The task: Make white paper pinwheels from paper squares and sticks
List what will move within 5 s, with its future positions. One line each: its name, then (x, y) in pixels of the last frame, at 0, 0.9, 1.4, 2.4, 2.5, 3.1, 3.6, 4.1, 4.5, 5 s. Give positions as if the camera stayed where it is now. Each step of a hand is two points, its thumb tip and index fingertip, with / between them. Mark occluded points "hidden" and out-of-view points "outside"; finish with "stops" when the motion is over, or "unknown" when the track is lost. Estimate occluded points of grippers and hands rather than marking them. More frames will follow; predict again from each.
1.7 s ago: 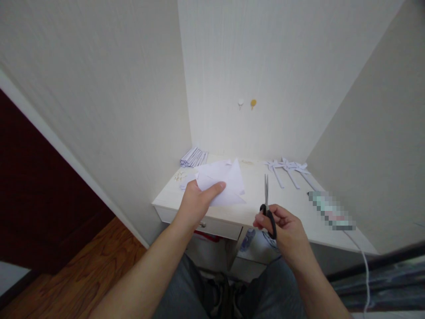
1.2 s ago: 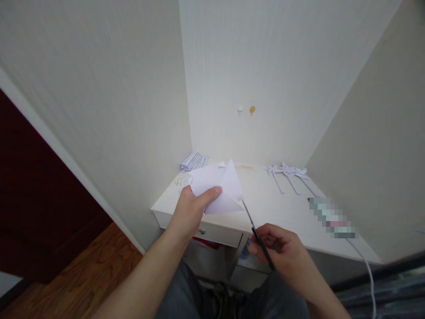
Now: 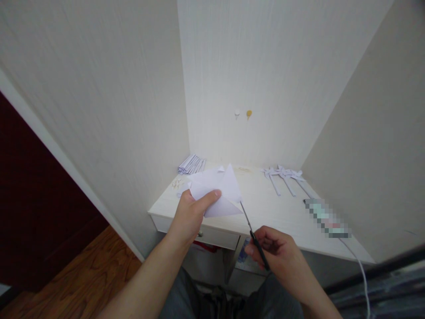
white paper square: (217, 191) (217, 192) (236, 224) (229, 201) (226, 199) (215, 189) (213, 188) (212, 190) (211, 190) (212, 197)
black-handled scissors: (252, 232) (252, 234) (274, 201) (270, 207) (271, 209) (263, 238) (254, 237) (254, 237) (253, 236) (273, 230)
left hand: (221, 189)/(216, 178) (221, 191)/(216, 180) (237, 225)/(242, 224) (234, 199)/(231, 196) (229, 196)/(227, 192) (219, 187)/(216, 177) (217, 186)/(212, 174) (216, 187)/(213, 177) (215, 187)/(211, 175) (217, 197)/(215, 192)
right hand: (239, 248)/(254, 251) (239, 252)/(256, 254) (253, 216)/(261, 210) (249, 211)/(258, 214) (252, 216)/(258, 218) (247, 259)/(253, 257) (247, 255)/(262, 260) (245, 253)/(262, 259) (246, 252)/(264, 259) (255, 240)/(262, 241)

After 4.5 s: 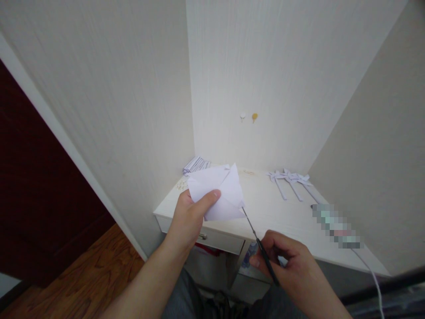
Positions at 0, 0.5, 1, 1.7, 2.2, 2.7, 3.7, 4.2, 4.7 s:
white paper square: (216, 192) (217, 200) (234, 231) (232, 205) (219, 198) stops
black-handled scissors: (258, 240) (279, 236) (276, 214) (277, 216) (262, 253) (268, 251) (259, 251) stops
left hand: (221, 189)/(216, 177) (222, 199)/(220, 195) (238, 231)/(236, 231) (237, 206)/(234, 201) (222, 195)/(222, 189) stops
right hand: (250, 257)/(269, 265) (260, 245)/(267, 246) (256, 228)/(265, 226) (251, 221)/(261, 222) (247, 280)/(256, 277) (253, 273)/(252, 269) (246, 270)/(255, 277) (246, 269)/(260, 278) (247, 266)/(267, 277)

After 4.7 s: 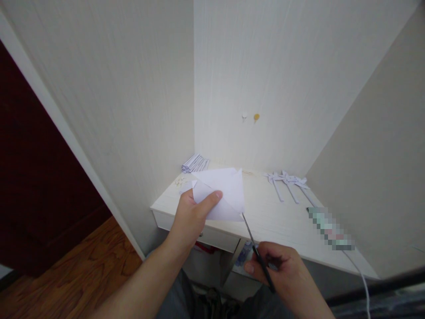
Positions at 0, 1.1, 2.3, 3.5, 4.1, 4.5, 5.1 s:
white paper square: (218, 193) (222, 200) (221, 202) (221, 201) (217, 204) (215, 210) (211, 215)
black-handled scissors: (254, 246) (246, 203) (250, 202) (249, 203) (248, 206) (249, 208) (252, 214)
left hand: (222, 191)/(220, 186) (225, 199)/(223, 198) (224, 200)/(221, 198) (222, 200)/(221, 199) (219, 203)/(218, 200) (217, 209)/(217, 207) (212, 214)/(211, 214)
right hand: (243, 263)/(262, 274) (247, 208)/(246, 208) (250, 206)/(254, 207) (249, 207)/(251, 211) (248, 210)/(250, 214) (248, 212)/(251, 216) (248, 216)/(254, 224)

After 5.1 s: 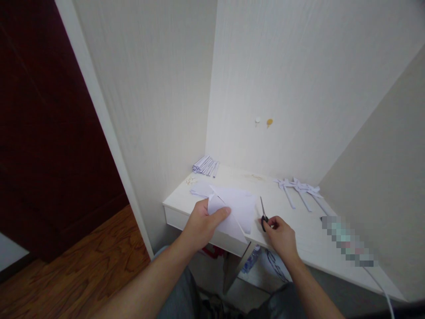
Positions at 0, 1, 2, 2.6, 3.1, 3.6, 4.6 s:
white paper square: (231, 211) (231, 214) (244, 220) (248, 210) (245, 208) (248, 216) (247, 212)
black-handled scissors: (265, 217) (266, 205) (265, 215) (275, 243) (275, 263) (275, 268) (273, 263)
right hand: (262, 218)/(267, 227) (260, 208)/(267, 205) (253, 224)/(264, 213) (267, 267)/(282, 252) (261, 289)/(275, 290) (264, 288)/(284, 292) (263, 284)/(283, 289)

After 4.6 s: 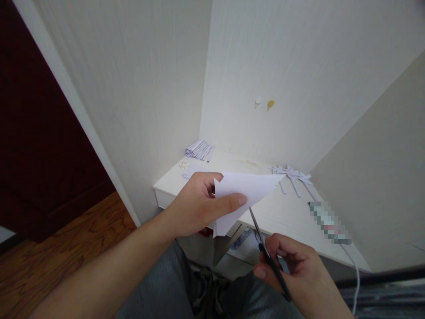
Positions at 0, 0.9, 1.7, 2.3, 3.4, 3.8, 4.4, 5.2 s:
white paper square: (240, 196) (238, 196) (239, 195) (239, 196) (240, 197) (238, 200) (237, 205) (236, 211)
black-handled scissors: (263, 246) (261, 248) (262, 247) (262, 247) (262, 248) (263, 251) (264, 257) (266, 263)
left hand: (248, 199)/(236, 204) (249, 201)/(236, 205) (252, 199)/(237, 205) (251, 199)/(237, 204) (250, 200)/(239, 203) (248, 202)/(239, 206) (249, 211)/(243, 211) (243, 222)/(244, 220)
right hand: (252, 266)/(271, 270) (255, 270)/(276, 275) (254, 268)/(274, 273) (255, 268)/(276, 274) (257, 271)/(277, 274) (259, 275)/(277, 278) (261, 285)/(280, 284) (262, 289)/(284, 287)

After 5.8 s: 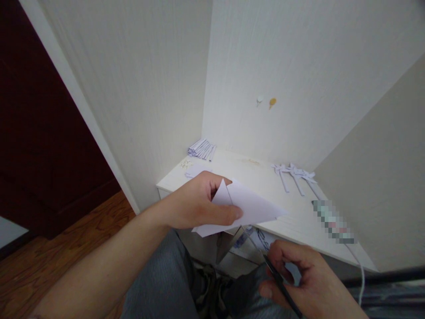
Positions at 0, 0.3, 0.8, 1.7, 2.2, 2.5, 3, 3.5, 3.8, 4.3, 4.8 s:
white paper square: (237, 208) (237, 208) (236, 207) (236, 200) (235, 201) (232, 199) (217, 213) (203, 211) (208, 202) (213, 206) (219, 212)
black-handled scissors: (266, 259) (266, 259) (266, 258) (266, 247) (264, 245) (263, 241) (260, 225) (253, 198) stops
left hand: (243, 218)/(244, 218) (244, 218)/(246, 218) (243, 216)/(245, 217) (244, 204)/(239, 206) (243, 205)/(236, 208) (240, 201)/(232, 205) (224, 212)/(219, 216) (210, 209)/(207, 213) (213, 202)/(209, 206) (215, 196)/(212, 201) (206, 189)/(213, 200)
right hand: (264, 285)/(283, 283) (264, 285)/(285, 282) (264, 284)/(286, 283) (260, 270)/(282, 273) (259, 270)/(279, 271) (257, 264)/(275, 265) (254, 230)/(264, 230) (253, 202)/(259, 207) (240, 205)/(244, 209) (227, 211)/(228, 218) (227, 212)/(226, 218)

